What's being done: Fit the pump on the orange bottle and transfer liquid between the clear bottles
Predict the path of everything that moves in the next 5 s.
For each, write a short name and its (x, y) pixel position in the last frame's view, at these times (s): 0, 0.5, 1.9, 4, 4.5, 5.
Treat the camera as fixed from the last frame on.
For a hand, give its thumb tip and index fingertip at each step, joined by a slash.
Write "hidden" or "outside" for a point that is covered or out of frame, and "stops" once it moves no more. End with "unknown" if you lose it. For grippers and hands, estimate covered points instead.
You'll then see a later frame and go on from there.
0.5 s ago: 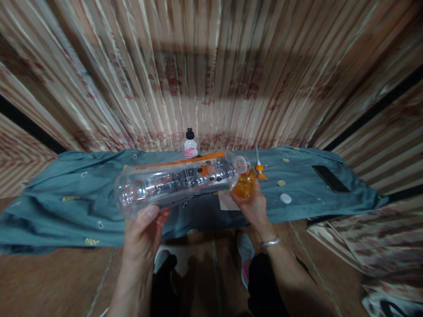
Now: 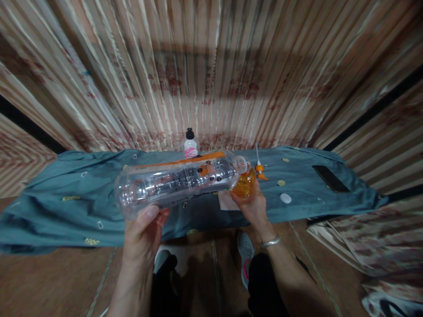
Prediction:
large clear bottle with orange handle: (180, 181) (180, 182) (180, 182) hidden hidden (194, 179)

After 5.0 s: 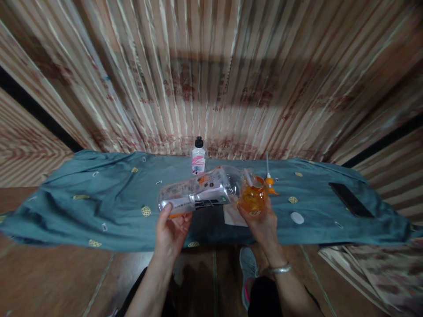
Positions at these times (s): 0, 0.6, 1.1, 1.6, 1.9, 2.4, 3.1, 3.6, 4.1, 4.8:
large clear bottle with orange handle: (201, 192) (200, 184) (195, 181) (189, 179) (187, 180) (185, 186) (187, 191) stops
translucent orange bottle: (252, 196) (252, 195) (253, 194) (249, 194) (249, 193) (250, 194) (253, 193) (251, 192) (248, 193) (238, 196)
white paper tissue: (233, 216) (233, 216) (233, 216) (233, 216) (233, 216) (233, 216) (233, 216) (233, 216) (241, 214) (251, 212)
left hand: (174, 202)/(177, 195) (177, 195)/(188, 191) (182, 199)/(198, 192) (179, 201)/(197, 194) (178, 203)/(196, 197) (177, 207)/(196, 200) (220, 222)/(214, 210) (252, 224)/(231, 185) (256, 217)/(241, 184) (250, 216)/(231, 184)
right hand: (239, 204)/(258, 191) (238, 204)/(256, 190) (236, 204)/(257, 188) (233, 204)/(252, 189) (233, 203)/(252, 190) (236, 203)/(254, 189) (238, 203)/(253, 189) (239, 204)/(252, 188) (236, 205)/(246, 189) (254, 201)/(252, 191)

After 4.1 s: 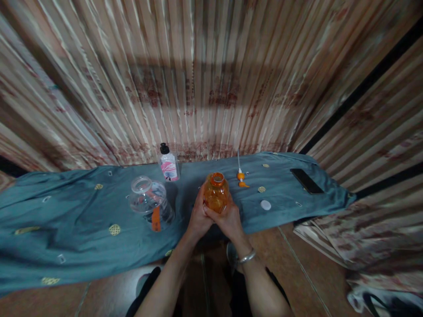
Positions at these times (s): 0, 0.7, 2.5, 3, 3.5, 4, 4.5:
translucent orange bottle: (216, 193) (208, 197) hidden (205, 196) (206, 197) (194, 197) (187, 199)
white paper tissue: (213, 211) (224, 210) (217, 187) (224, 202) (222, 191) (221, 208) (221, 213)
left hand: (224, 214)/(210, 185) (219, 214)/(200, 187) unknown
right hand: (205, 206)/(215, 189) (226, 198)/(225, 189) (207, 204)/(195, 191) (222, 188)/(214, 184) (215, 177)/(215, 180) (219, 196)/(215, 193) (242, 181)/(234, 176)

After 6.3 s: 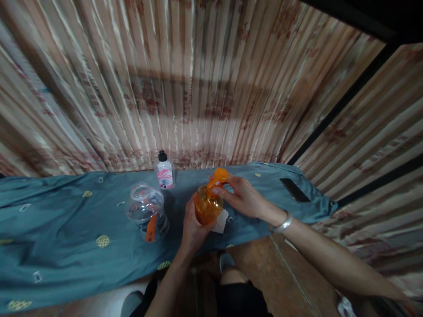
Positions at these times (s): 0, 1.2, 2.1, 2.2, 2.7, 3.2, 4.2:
right hand: (211, 190)/(211, 190) (207, 200)/(205, 184) (214, 190)/(211, 183) (213, 190)/(211, 184) (212, 195)/(209, 189) (210, 196)/(208, 191) (207, 195)/(210, 187)

